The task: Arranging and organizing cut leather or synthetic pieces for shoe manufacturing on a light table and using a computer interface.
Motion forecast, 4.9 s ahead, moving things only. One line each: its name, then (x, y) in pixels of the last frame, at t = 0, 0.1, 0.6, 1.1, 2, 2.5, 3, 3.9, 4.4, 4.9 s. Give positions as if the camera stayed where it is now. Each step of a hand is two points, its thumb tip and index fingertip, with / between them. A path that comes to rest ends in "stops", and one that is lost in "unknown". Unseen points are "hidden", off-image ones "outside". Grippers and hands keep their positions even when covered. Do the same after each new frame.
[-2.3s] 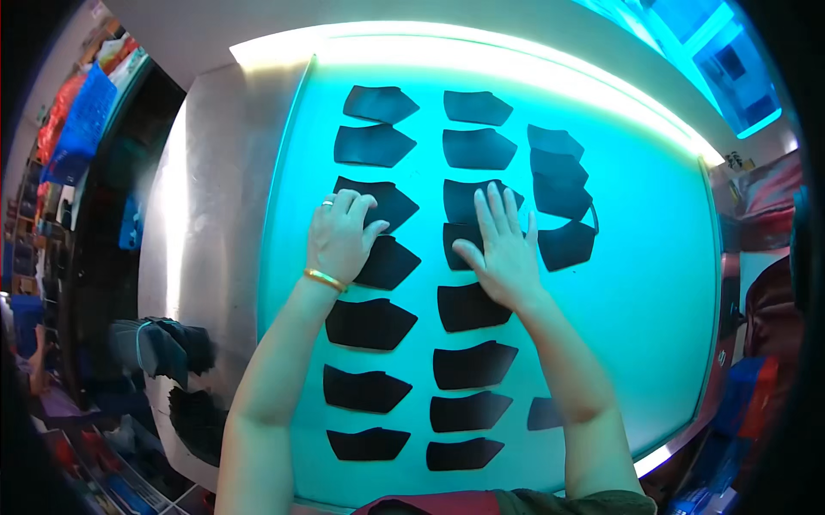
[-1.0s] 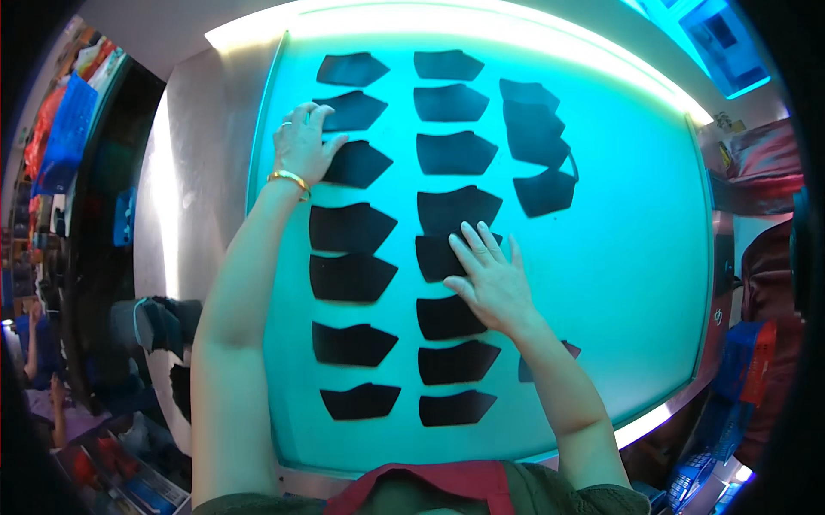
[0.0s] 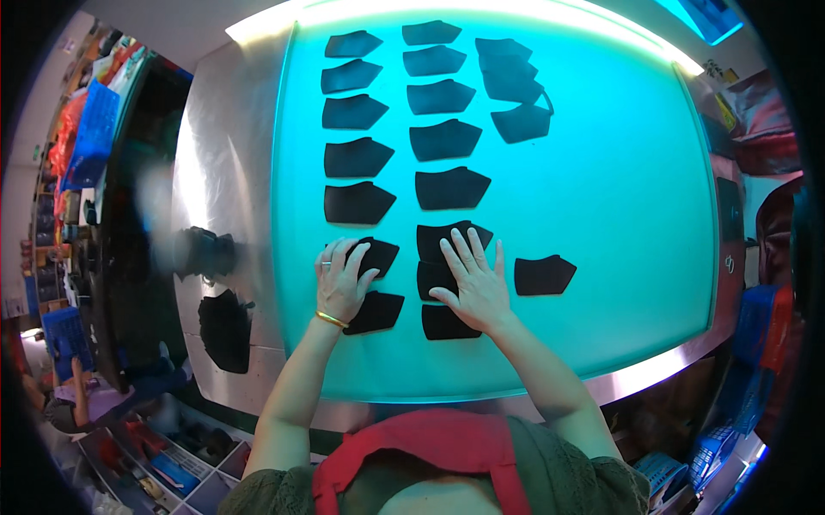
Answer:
stack of black leather pieces: (224, 331) (224, 331) (224, 331) (224, 331) (224, 331) (224, 331) (224, 331) (224, 331) (242, 367) (453, 447)
black pointed leather piece: (513, 88) (513, 88) (513, 88) (513, 88) (528, 107) (520, 126) stops
left hand: (372, 269)/(366, 247) (373, 277)/(369, 256) (386, 330)/(380, 301) (367, 338)/(374, 318) (377, 386)/(364, 369) (374, 392)/(362, 377) (379, 380)/(369, 364) (233, 335)/(219, 267) (245, 367)/(235, 342) (450, 460)/(460, 407)

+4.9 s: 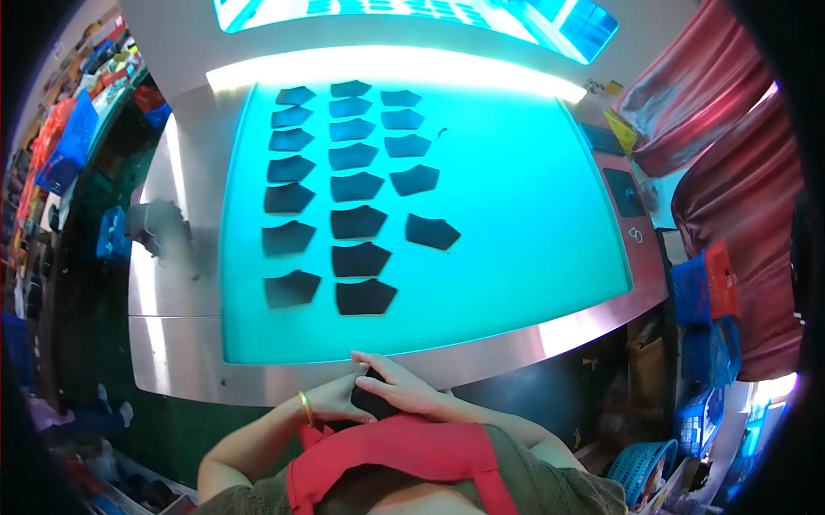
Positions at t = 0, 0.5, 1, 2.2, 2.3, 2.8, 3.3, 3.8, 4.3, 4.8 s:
stack of black leather pieces: (374, 395) (474, 270) (509, 203) (470, 138) (473, 154) (511, 262) (522, 163) (494, 119) (548, 243) (547, 283)
left hand: (377, 423)/(380, 373) (477, 287)/(449, 266) (498, 235)/(494, 201) (475, 158)/(455, 116) (477, 177)/(456, 132) (501, 284)/(496, 258) (506, 260)/(489, 230) (501, 268)/(491, 240) (499, 255)/(492, 227) (499, 245)/(489, 221)
right hand: (359, 387)/(354, 355) (485, 267)/(478, 255) (499, 198)/(499, 180) (463, 127)/(461, 120) (466, 140)/(464, 133) (510, 266)/(507, 258) (524, 147)/(521, 150) (488, 105)/(489, 99) (531, 240)/(534, 216) (551, 291)/(547, 274)

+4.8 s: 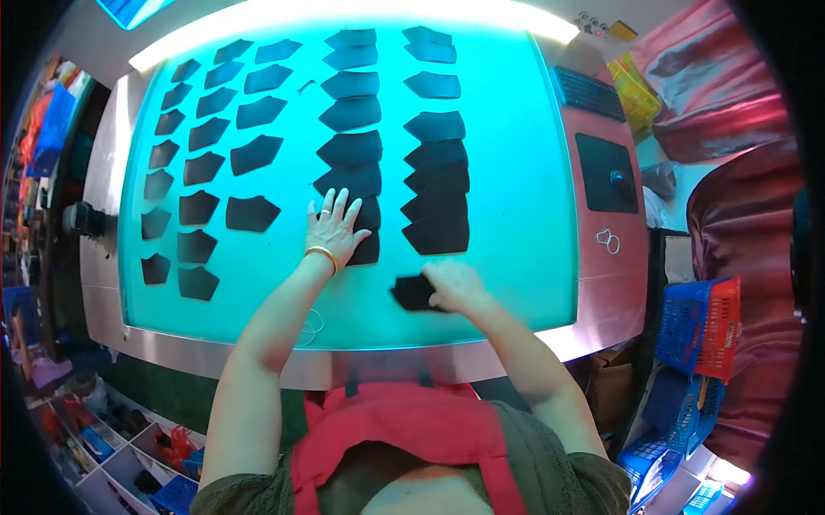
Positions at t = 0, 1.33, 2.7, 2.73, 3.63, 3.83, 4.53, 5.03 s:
stack of black leather pieces: (420, 292) (497, 215) hidden hidden hidden hidden hidden hidden
black pointed leather piece: hidden hidden (336, 225) (336, 225) (334, 226) (424, 164) (515, 158) (515, 158)
left hand: (367, 231)/(357, 199) (428, 269)/(431, 238) (435, 292)/(434, 269) (431, 289)/(430, 267) (364, 295)/(368, 275) (358, 260)/(362, 242) (441, 230)/(441, 201) (367, 180)/(361, 168)
right hand: (434, 299)/(432, 277) (486, 215)/(504, 184) (421, 241)/(428, 203) (421, 240)/(429, 203) (355, 224)/(353, 211) (437, 184)/(434, 170) (520, 232)/(516, 210) (445, 183)/(447, 171)

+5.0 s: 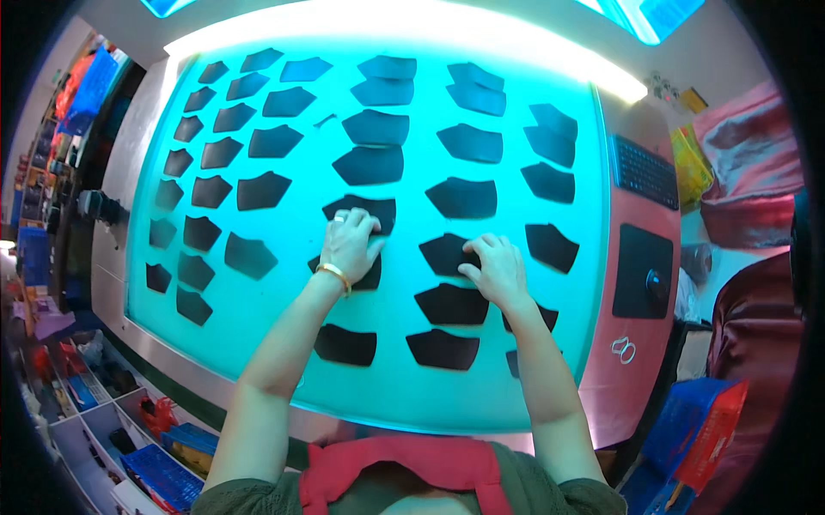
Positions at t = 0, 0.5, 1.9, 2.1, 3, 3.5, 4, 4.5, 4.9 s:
left hand: (381, 240)/(376, 226) (389, 158)/(383, 156) (476, 171)/(479, 146) (467, 166)/(471, 140) (442, 225)/(457, 211) (438, 277)/(457, 256) (438, 308)/(451, 297) (446, 364)/(461, 341) (440, 358)/(445, 336)
right hand: (466, 259)/(471, 246) (455, 177)/(463, 171) (491, 95)/(490, 84) (492, 108)/(493, 99) (566, 134)/(563, 118) (555, 194)/(565, 181) (555, 256)/(572, 238) (534, 367)/(550, 348) (520, 364)/(535, 345)

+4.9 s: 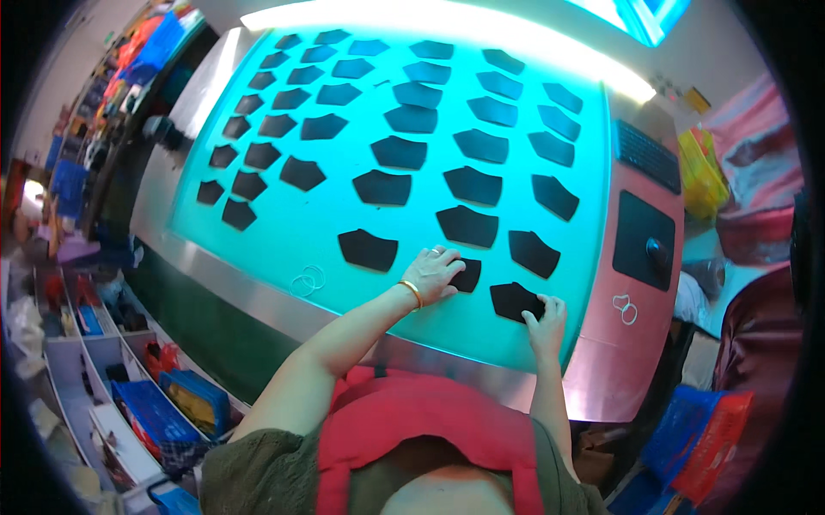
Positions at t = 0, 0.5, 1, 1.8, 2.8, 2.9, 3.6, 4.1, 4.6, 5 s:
white rubber bands: (307, 279) (330, 271) (389, 249) (561, 336) stops
black computer mouse: (656, 255) (656, 255) (656, 255) (648, 257) (645, 242) stops
left hand: (455, 290)/(462, 268) (318, 278)/(317, 269) (388, 283)/(383, 281) (496, 325)/(489, 317) (436, 330)/(416, 330) stops
right hand: (527, 315)/(543, 298) (557, 313)/(570, 300) (630, 324)/(631, 313) (636, 260)/(654, 238) (634, 243)/(653, 231) stops

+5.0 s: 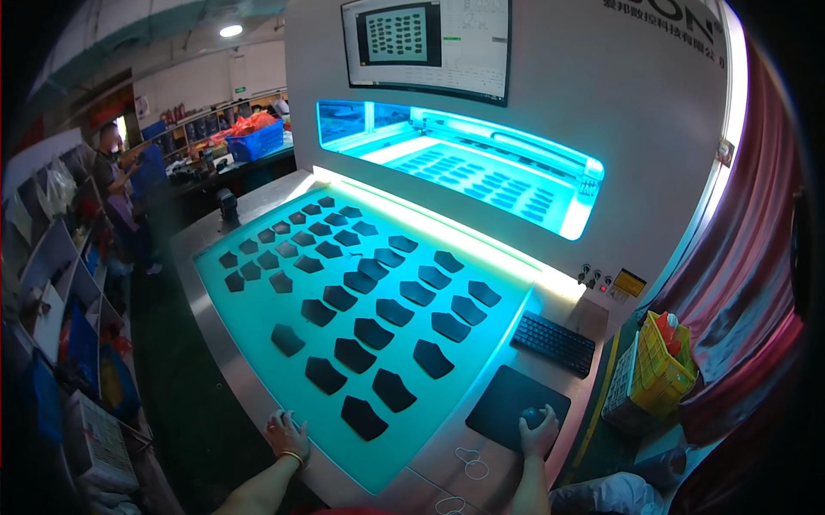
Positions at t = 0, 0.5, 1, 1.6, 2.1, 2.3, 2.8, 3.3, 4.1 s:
black computer mouse: (531, 418) (528, 420) (532, 419) (534, 419) (510, 438) (504, 438) (508, 437) (524, 426) (541, 413)
left hand: (305, 426)/(289, 414) (305, 426)/(289, 414) (305, 426)/(289, 414) (305, 426)/(289, 414) (288, 432)/(274, 420) (285, 429)/(271, 418) (289, 428)/(274, 417) (300, 425)/(285, 414) (313, 423)/(297, 411)
right hand: (521, 421)/(546, 406) (519, 424)/(542, 408) (524, 421)/(548, 405) (527, 418)/(548, 405) (504, 436)/(526, 425) (500, 435)/(520, 425) (502, 433)/(523, 422) (517, 423)/(539, 411) (536, 412)/(554, 399)

